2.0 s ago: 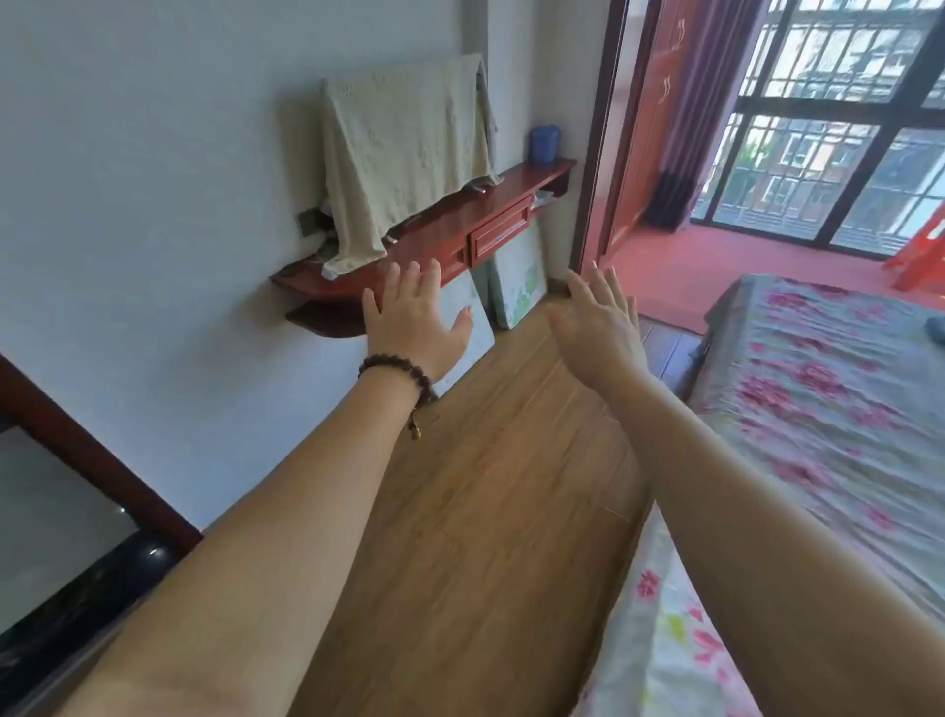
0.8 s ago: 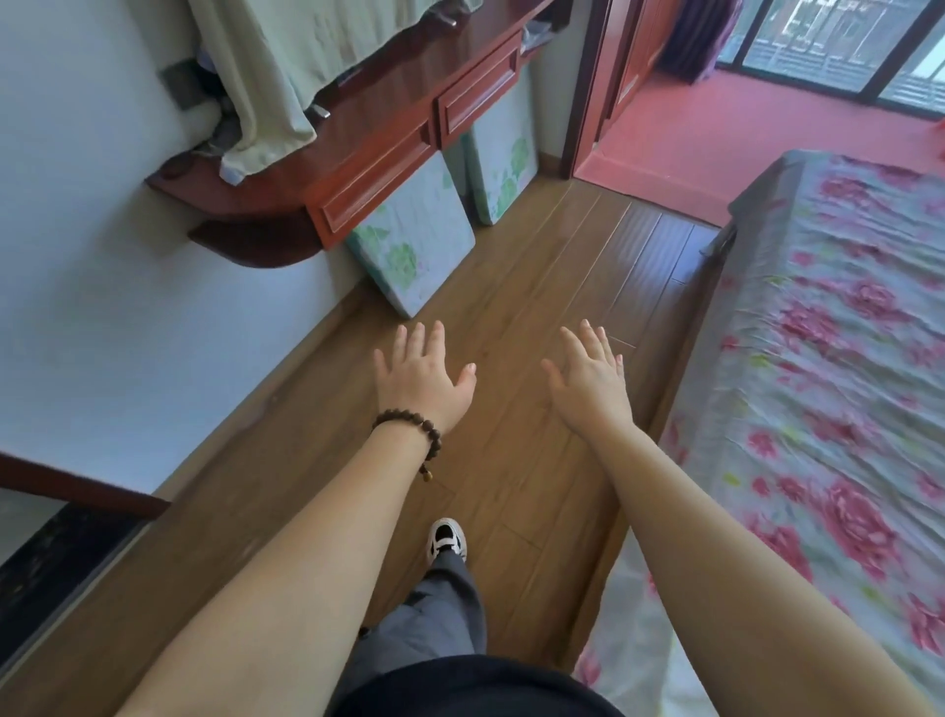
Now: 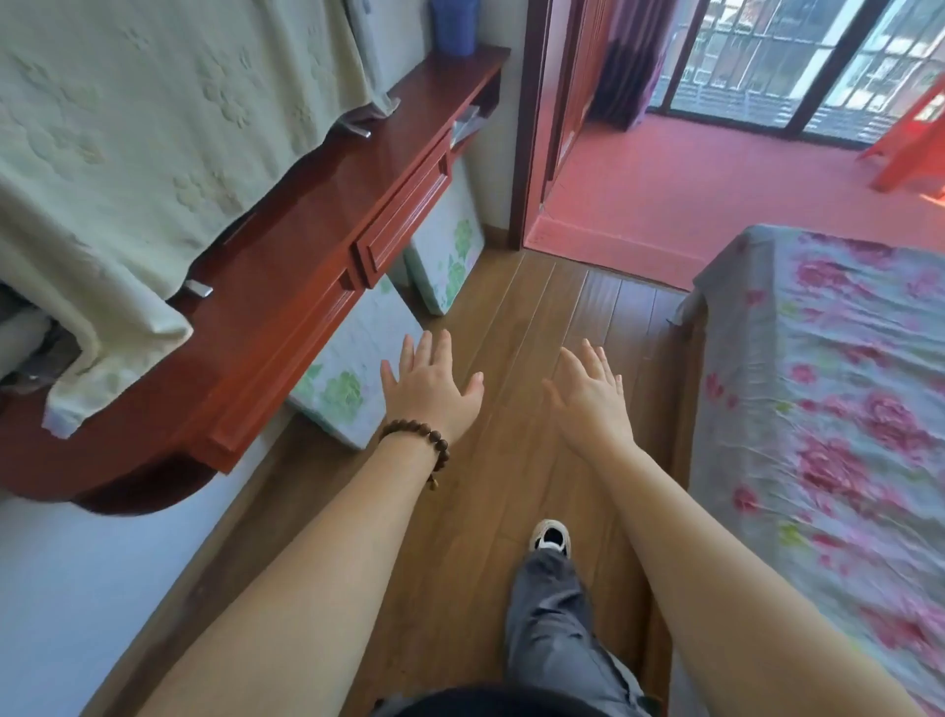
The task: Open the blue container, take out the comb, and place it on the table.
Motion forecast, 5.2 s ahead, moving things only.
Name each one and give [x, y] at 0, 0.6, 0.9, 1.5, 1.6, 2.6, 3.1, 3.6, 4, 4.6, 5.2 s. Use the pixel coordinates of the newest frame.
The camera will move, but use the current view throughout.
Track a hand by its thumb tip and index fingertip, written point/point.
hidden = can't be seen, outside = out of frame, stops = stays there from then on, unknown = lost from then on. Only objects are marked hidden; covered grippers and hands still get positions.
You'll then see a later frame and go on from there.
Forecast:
blue lid with yellow knob: outside outside outside outside outside outside [441, 66] [448, 57] stops
cream comb: hidden hidden hidden hidden hidden hidden outside outside outside outside [424, 88]
left hand: [475, 371]/[442, 327] [536, 179]/[508, 157] [521, 128]/[497, 111] [482, 42]/[462, 30] [480, 35]/[460, 24] outside [438, 66]/[435, 65] outside outside outside [436, 89]/[431, 87]
right hand: [549, 378]/[565, 345] [595, 179]/[601, 161] [568, 131]/[570, 116] [522, 35]/[526, 23] [518, 28]/[520, 15] [468, 5]/outside [468, 3]/outside [467, 5]/outside [467, 7]/outside stops

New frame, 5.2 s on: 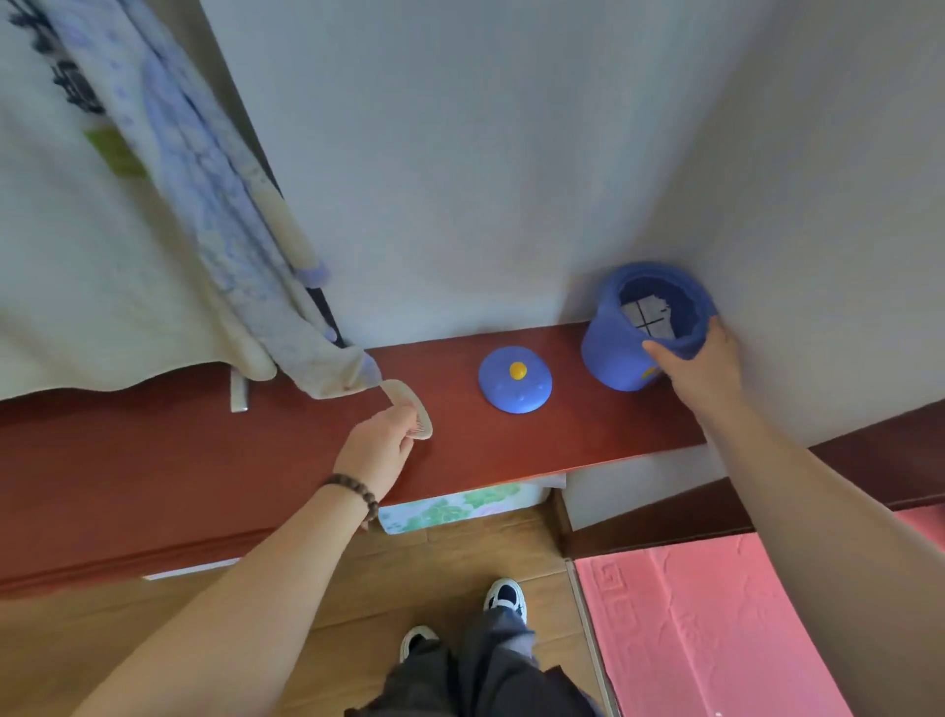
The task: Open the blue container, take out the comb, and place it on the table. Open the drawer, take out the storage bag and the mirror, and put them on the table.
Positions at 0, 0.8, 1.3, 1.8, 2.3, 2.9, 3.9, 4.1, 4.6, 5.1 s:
blue lid with yellow knob: [515, 378] [515, 378] [533, 375] [678, 297] [682, 299] [676, 302] hidden hidden hidden hidden
left hand: [406, 435]/[412, 421] [536, 377]/[523, 330] [515, 370]/[513, 365] [662, 288]/[655, 277] [670, 290]/[660, 284] [669, 305]/[649, 267] outside outside outside [34, 639]/[31, 601]
right hand: [638, 341]/[694, 322] [644, 353]/[702, 318] [638, 351]/[711, 314] [637, 350]/[707, 316] [636, 352]/[705, 316] [643, 359]/[708, 316] [243, 620]/[276, 537] [174, 663]/[196, 581] [144, 619]/[170, 554] [180, 623]/[206, 571]

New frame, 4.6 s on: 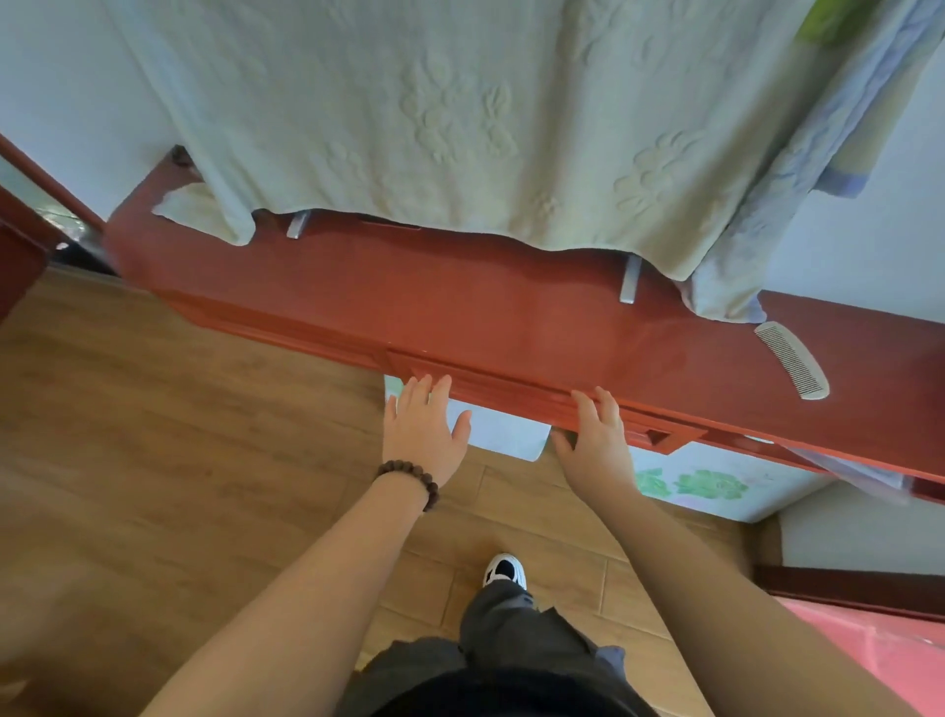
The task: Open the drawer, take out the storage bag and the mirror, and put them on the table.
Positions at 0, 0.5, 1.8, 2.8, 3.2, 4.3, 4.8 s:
red wooden drawer: [534, 404] [534, 404] [529, 474] [504, 556] [496, 551] stops
cream storage pouch: hidden hidden [495, 434] [495, 434] [495, 434] [490, 449] [480, 364]
yellow hand mirror: hidden hidden [579, 434] [579, 434] [579, 434] [561, 448] [585, 403]
left hand: [463, 407]/[444, 374] [468, 408]/[456, 383] [443, 484]/[440, 463] [444, 552]/[434, 528] [467, 470]/[449, 441] [489, 459]/[467, 441] [487, 382]/[463, 358]
right hand: [558, 429]/[578, 391] [562, 447]/[579, 419] [569, 515]/[572, 501] [547, 604]/[540, 594] [533, 490]/[537, 495] [562, 478]/[578, 476] [598, 444]/[610, 442]

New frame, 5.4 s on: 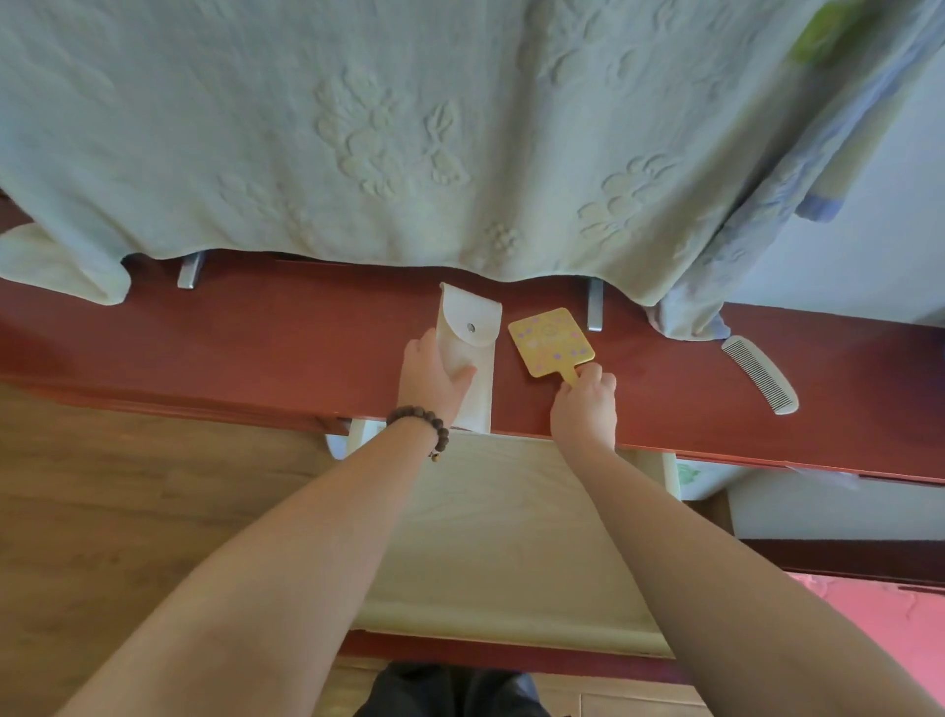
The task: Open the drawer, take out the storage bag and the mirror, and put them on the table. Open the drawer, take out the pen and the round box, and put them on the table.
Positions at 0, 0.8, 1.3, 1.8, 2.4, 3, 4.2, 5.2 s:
red wooden drawer: [502, 639] [502, 639] [502, 639] [503, 588] [512, 467] [515, 446] [532, 441] [532, 441]
left hand: [471, 365]/[445, 339] [442, 443]/[428, 412] [440, 603]/[413, 532] [430, 654]/[398, 579] [434, 535]/[391, 469] [428, 501]/[386, 432] [106, 551]/[50, 507] [70, 467]/[59, 417]
right hand: [575, 384]/[577, 382] [561, 488]/[574, 454] [512, 705]/[549, 632] [534, 695]/[552, 609] [531, 540]/[563, 469] [519, 463]/[596, 448] [233, 520]/[262, 465] [216, 456]/[244, 446]

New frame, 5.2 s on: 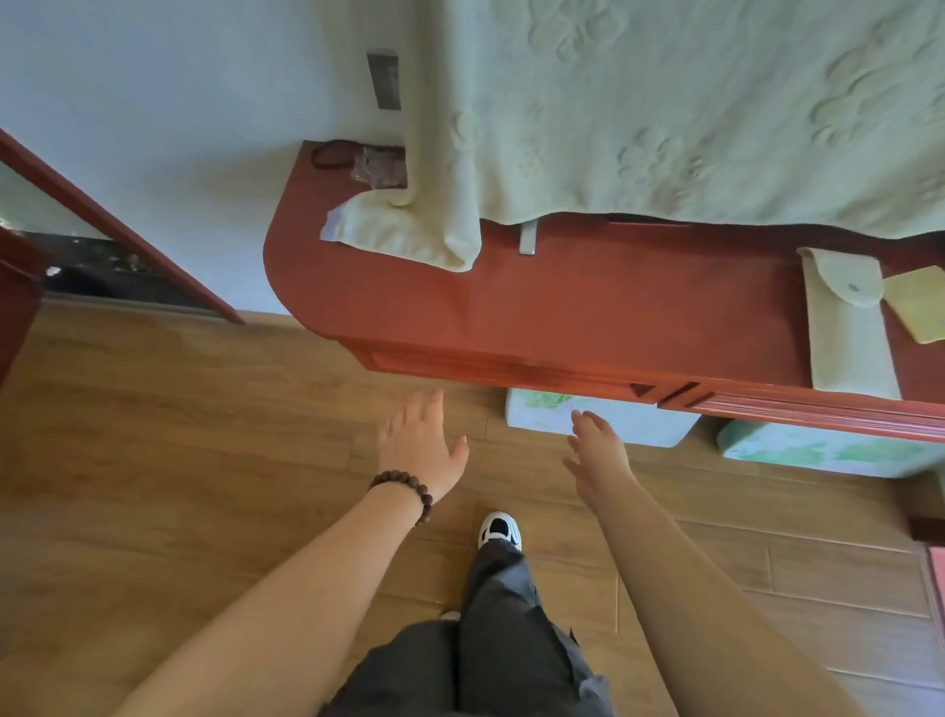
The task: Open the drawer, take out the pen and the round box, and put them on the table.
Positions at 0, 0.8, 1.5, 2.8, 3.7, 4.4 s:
red wooden drawer: [505, 374] [515, 383] [506, 493] [499, 524] stops
thin silver pen: hidden hidden [468, 445] [468, 445] [404, 388] [479, 339]
dark pen: hidden hidden [531, 422] [531, 422] [509, 404] [529, 356]
left hand: [463, 429]/[435, 382] [459, 397]/[402, 368] [435, 545]/[380, 489] [477, 427]/[448, 413] [413, 439]/[405, 413] [489, 362]/[496, 353]
right hand: [572, 421]/[576, 413] [570, 397]/[567, 391] [572, 512]/[560, 507] [547, 415]/[559, 406] [516, 417]/[522, 417] [523, 361]/[529, 363]

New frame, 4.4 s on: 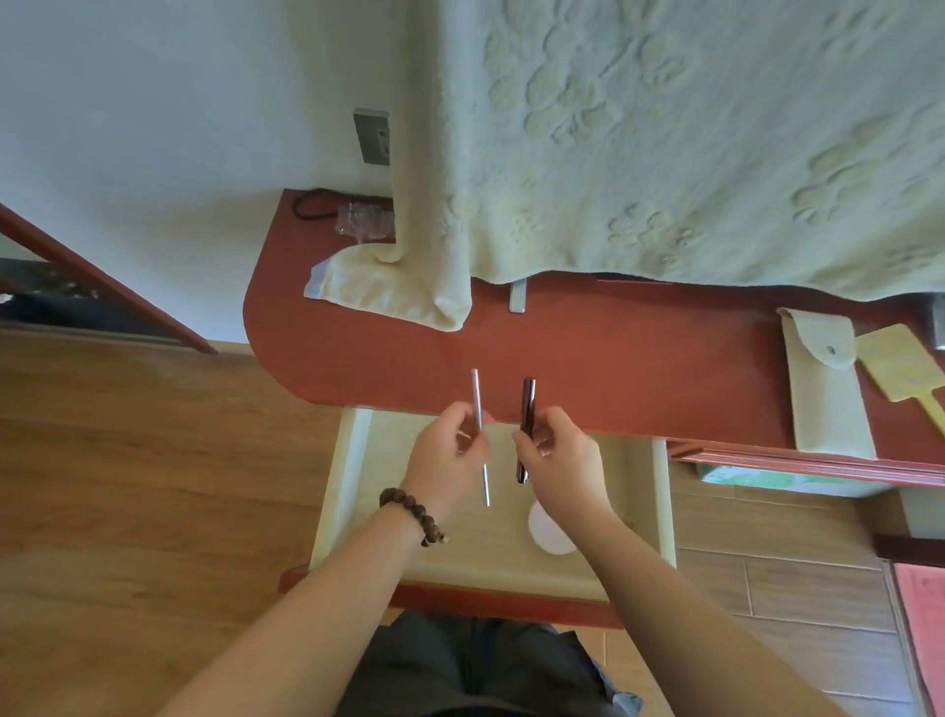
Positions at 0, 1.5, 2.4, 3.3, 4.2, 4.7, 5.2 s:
red wooden drawer: [480, 594] [480, 594] [480, 594] [480, 594] [489, 594] [496, 484] [500, 439]
thin silver pen: [481, 438] [538, 347] stops
dark pen: [526, 429] [587, 347] stops
round white box: [551, 528] [551, 528] [648, 397] [647, 342] stops
left hand: [484, 433]/[492, 425] [514, 393]/[478, 340] [516, 391]/[479, 337] [516, 391]/[479, 337] [449, 665]/[368, 591] [452, 547]/[394, 466] [481, 469]/[405, 435]
right hand: [519, 432]/[525, 434] [543, 519]/[565, 470] [619, 413]/[661, 358] [634, 378]/[672, 343] [540, 669]/[587, 611] [558, 548]/[638, 509] [548, 488]/[624, 453]

